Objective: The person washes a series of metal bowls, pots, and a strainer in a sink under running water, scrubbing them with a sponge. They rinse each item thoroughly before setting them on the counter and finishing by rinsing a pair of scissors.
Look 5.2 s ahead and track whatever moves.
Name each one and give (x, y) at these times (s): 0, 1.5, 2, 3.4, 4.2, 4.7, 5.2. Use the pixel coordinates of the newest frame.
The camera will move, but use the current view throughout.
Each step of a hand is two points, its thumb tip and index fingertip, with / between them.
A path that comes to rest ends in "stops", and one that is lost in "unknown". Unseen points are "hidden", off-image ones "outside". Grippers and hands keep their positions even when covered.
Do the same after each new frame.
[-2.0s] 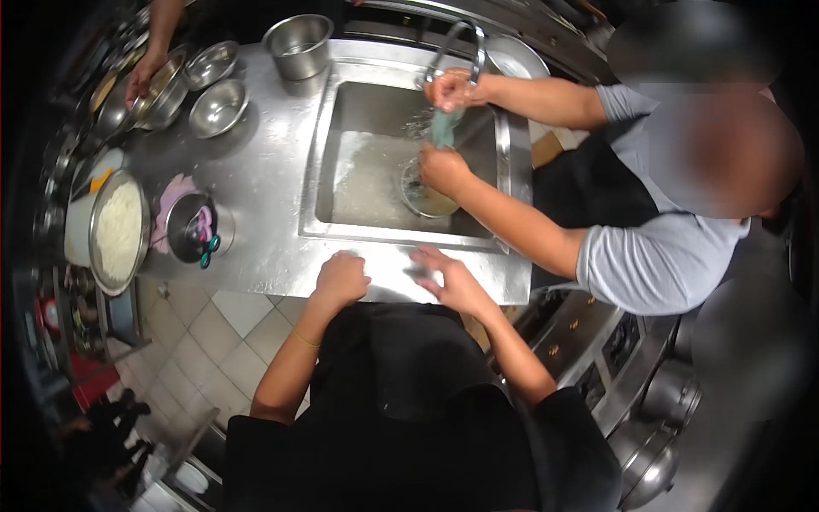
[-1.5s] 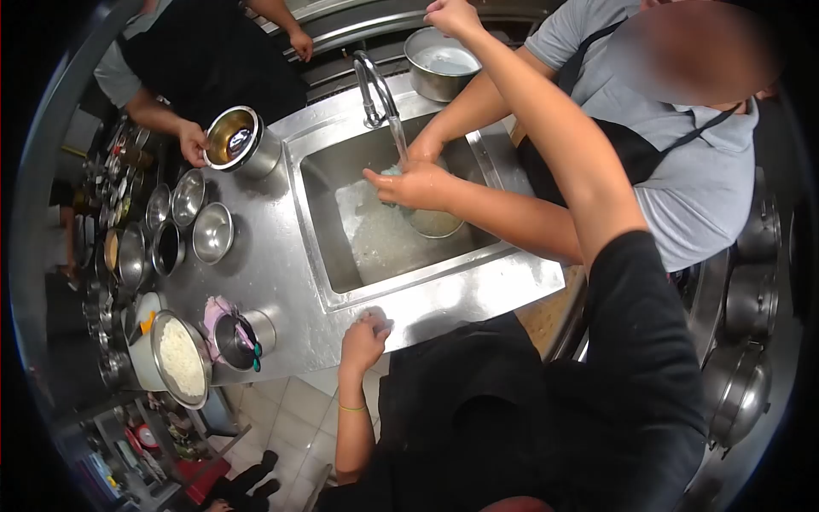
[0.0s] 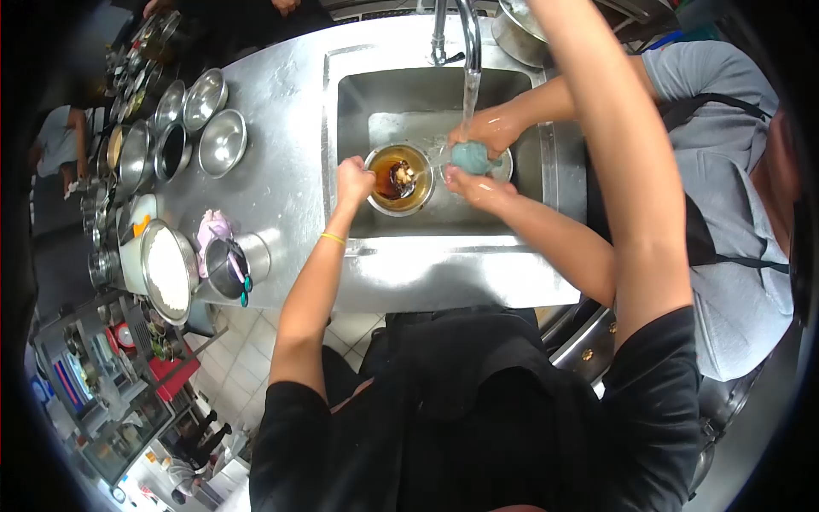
shallow steel bowl: (398, 177) (390, 197) (389, 204) (422, 171) (441, 137) (456, 151) (450, 141)
green scouring sponge: hidden hidden hidden (420, 138) hidden hidden (475, 141)
left hand: (364, 174)/(364, 174) (370, 193)/(367, 194) (368, 194)/(370, 192) (412, 134)/(419, 133) (424, 143)/(421, 139) (432, 156)/(436, 161) (432, 142)/(426, 119)
right hand: outside (430, 213)/(428, 206) (422, 230)/(418, 223) (428, 134)/(424, 121) (457, 148)/(458, 150) (469, 105)/(460, 114) (485, 130)/(480, 121)

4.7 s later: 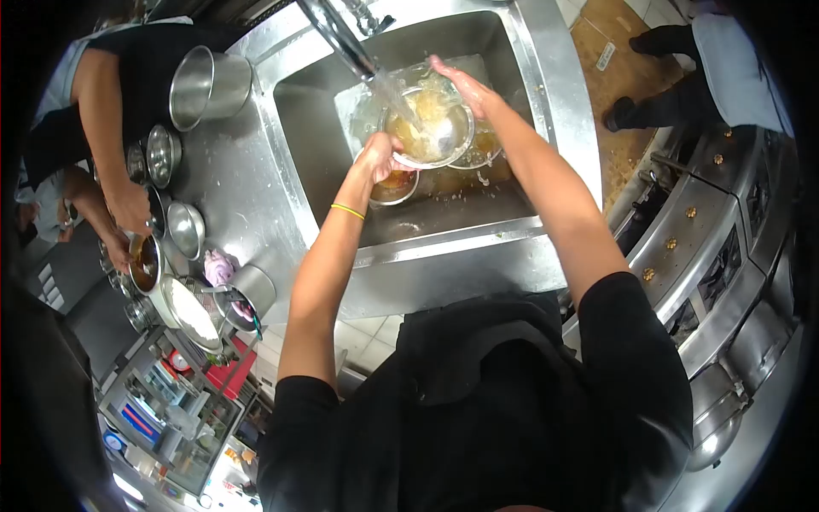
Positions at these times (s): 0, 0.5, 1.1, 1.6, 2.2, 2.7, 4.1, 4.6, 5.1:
shallow steel bowl: (429, 127) (421, 112) (432, 142) (433, 96) (425, 103) (452, 129) (436, 147) (252, 200) (233, 220)
green scouring sponge: hidden (455, 100) (420, 104) hidden hidden hidden (522, 120) (492, 124) (512, 130)
left hand: (401, 140)/(410, 141) (398, 122)/(386, 94) (402, 142)/(397, 122) (414, 117)/(384, 102) (407, 113)/(400, 113) (410, 113)/(407, 108) (409, 140)/(407, 140) (261, 227)/(268, 230) (417, 161)/(402, 164)
right hand: (429, 68)/(425, 76) (464, 85)/(455, 75) (424, 105)/(415, 91) (432, 119)/(435, 118) (443, 106)/(419, 103) (467, 112)/(445, 106) (533, 122)/(529, 86) (517, 125)/(501, 100) (555, 110)/(507, 98)

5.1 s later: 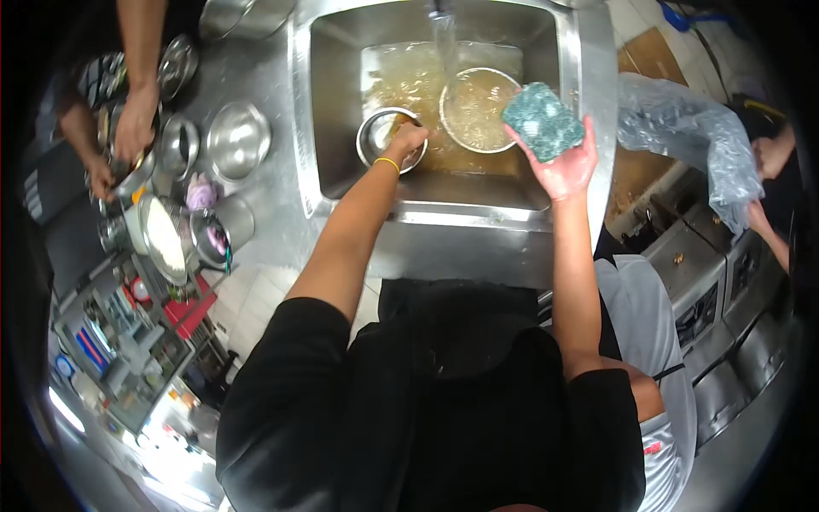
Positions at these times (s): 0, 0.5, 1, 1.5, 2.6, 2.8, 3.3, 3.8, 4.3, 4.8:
straight-sided steel pot: (390, 140) (410, 115) (416, 120) (460, 105) (478, 104) (482, 85) (460, 92) (462, 110) (452, 100) (455, 90)
green scouring sponge: (543, 122) (423, 66) (464, 92) (478, 78) hidden hidden hidden (513, 42) (551, 95) (589, 29)
left hand: (430, 132)/(415, 132) (386, 125)/(388, 109) (390, 125)/(392, 113) (462, 116)/(468, 90) (486, 73)/(474, 67) (463, 59)/(454, 62) (443, 70)/(435, 74) (455, 73)/(456, 67) (436, 131)/(442, 124) (410, 84)/(418, 91)
right hand: (589, 115)/(546, 91) (420, 73)/(416, 52) (459, 91)/(454, 79) (481, 83)/(488, 68) (490, 142)/(480, 127) (447, 120)/(454, 93) (435, 111)/(437, 95) (508, 56)/(521, 44) (545, 91)/(555, 86) (584, 18)/(596, 12)

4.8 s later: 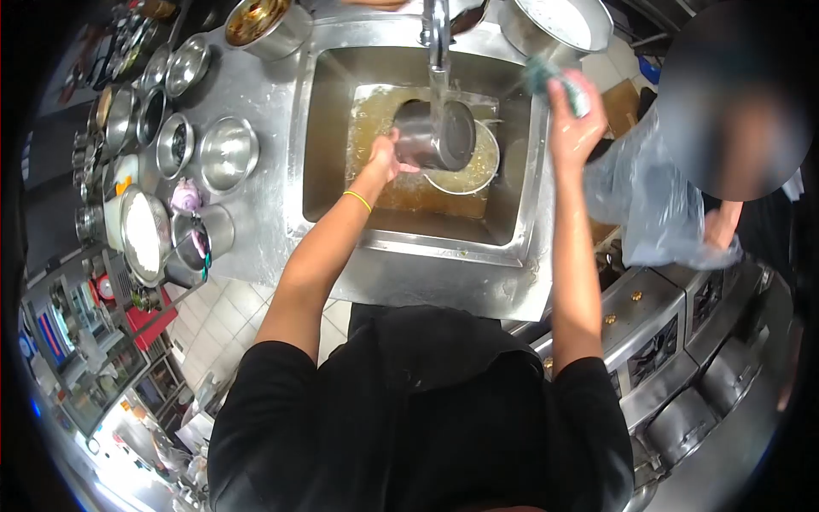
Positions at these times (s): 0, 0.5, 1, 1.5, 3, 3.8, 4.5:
straight-sided steel pot: (434, 134) (333, 129) (265, 94) (241, 98) stops
green scouring sponge: (555, 86) (567, 17) (577, 6) (543, 123) (506, 173) (497, 180) (399, 138)
straight-sided steel pot: (280, 33) (280, 33) (280, 33) (280, 33) (280, 33) (364, 178) (408, 134)
small steel sauce bowl: (257, 19) (257, 19) (257, 19) (256, 13) (392, 123) (407, 122) (407, 122)
left hand: (396, 124)/(402, 132) (285, 152)/(303, 153) (268, 123)/(263, 128) (275, 48)/(262, 28) (421, 154)/(423, 152) (407, 167)/(383, 147) (373, 130)/(393, 122)
right hand: (553, 77)/(564, 72) (559, 17)/(562, 8) (574, 2)/outside (560, 119)/(571, 115) (515, 168)/(523, 158) (528, 169)/(520, 163) (408, 156)/(405, 130)

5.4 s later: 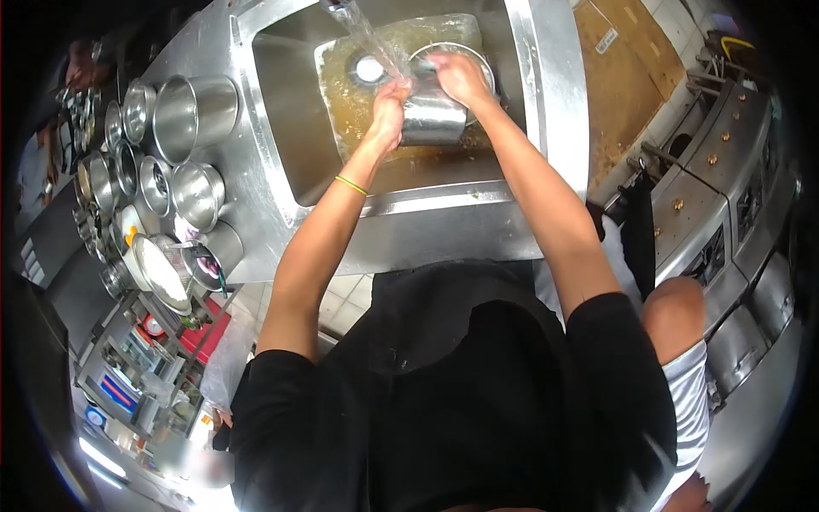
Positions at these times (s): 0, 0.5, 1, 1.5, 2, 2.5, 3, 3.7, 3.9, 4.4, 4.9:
green scouring sponge: hidden hidden (486, 97) (440, 116) hidden hidden hidden hidden hidden (503, 132) (516, 143)
straight-sided steel pot: (430, 110) (404, 93) (446, 84) (469, 86) (408, 88) (410, 99) (414, 84) (393, 111) (415, 92) (415, 77) (336, 121)
left hand: (404, 75)/(406, 73) (365, 80)/(377, 79) (424, 69)/(424, 74) (455, 55)/(462, 52) (382, 59)/(382, 49) (378, 65)/(385, 63) (367, 59)/(375, 62) (367, 65)/(369, 67) (412, 76)/(417, 62) (385, 53)/(384, 51) (362, 142)/(365, 139)
right hand: (438, 65)/(429, 53) (439, 75)/(440, 67) (508, 104)/(513, 78) (454, 129)/(448, 103) (427, 122)/(413, 114) (421, 134)/(412, 125) (412, 96)/(411, 92) (431, 106)/(425, 98) (461, 112)/(462, 106) (536, 135)/(513, 112) (533, 145)/(517, 118)

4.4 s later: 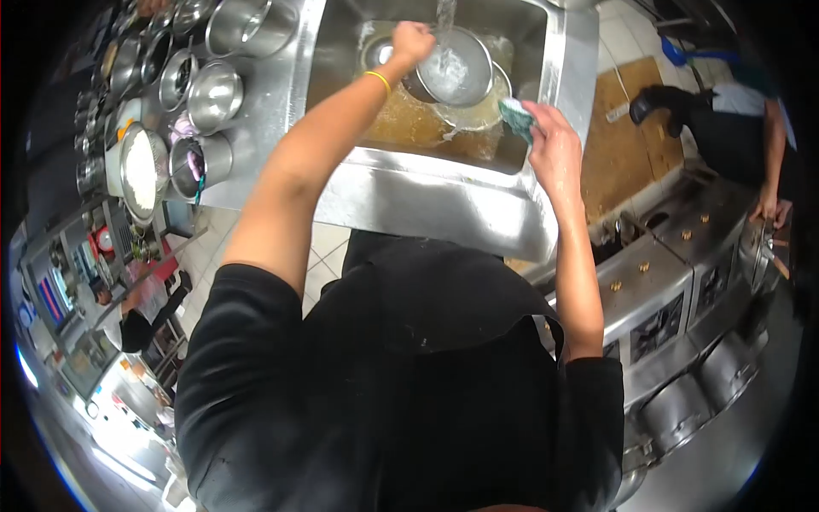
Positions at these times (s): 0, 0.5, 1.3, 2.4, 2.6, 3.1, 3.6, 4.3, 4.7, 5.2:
straight-sided steel pot: (251, 24) (251, 24) (251, 24) (425, 52) (448, 71) (424, 57) (352, 35) (381, 90) (450, 67) (386, 74)
green scouring sponge: (517, 118) (526, 129) (497, 137) (516, 128) (518, 134) (517, 121) (508, 88) (502, 93) (499, 96) (534, 68)
straight-sided steel pot: (452, 68) (370, 70) outside hidden hidden outside stops
left hand: (435, 40)/(435, 38) (394, 93)/(398, 92) outside (395, 88)/(404, 85) (419, 89)/(430, 86) (376, 37)/(383, 39) (338, 72)/(338, 72) (389, 112)/(391, 112) (447, 46)/(445, 48) (394, 56)/(394, 54)
right hand: (543, 128)/(531, 104) (539, 135)/(532, 109) (510, 139)/(507, 117) (525, 130)/(525, 109) (527, 137)/(529, 116) (527, 124)/(529, 101) (519, 91)/(522, 65) (464, 103)/(460, 101) (531, 102)/(511, 88) (561, 68)/(543, 49)

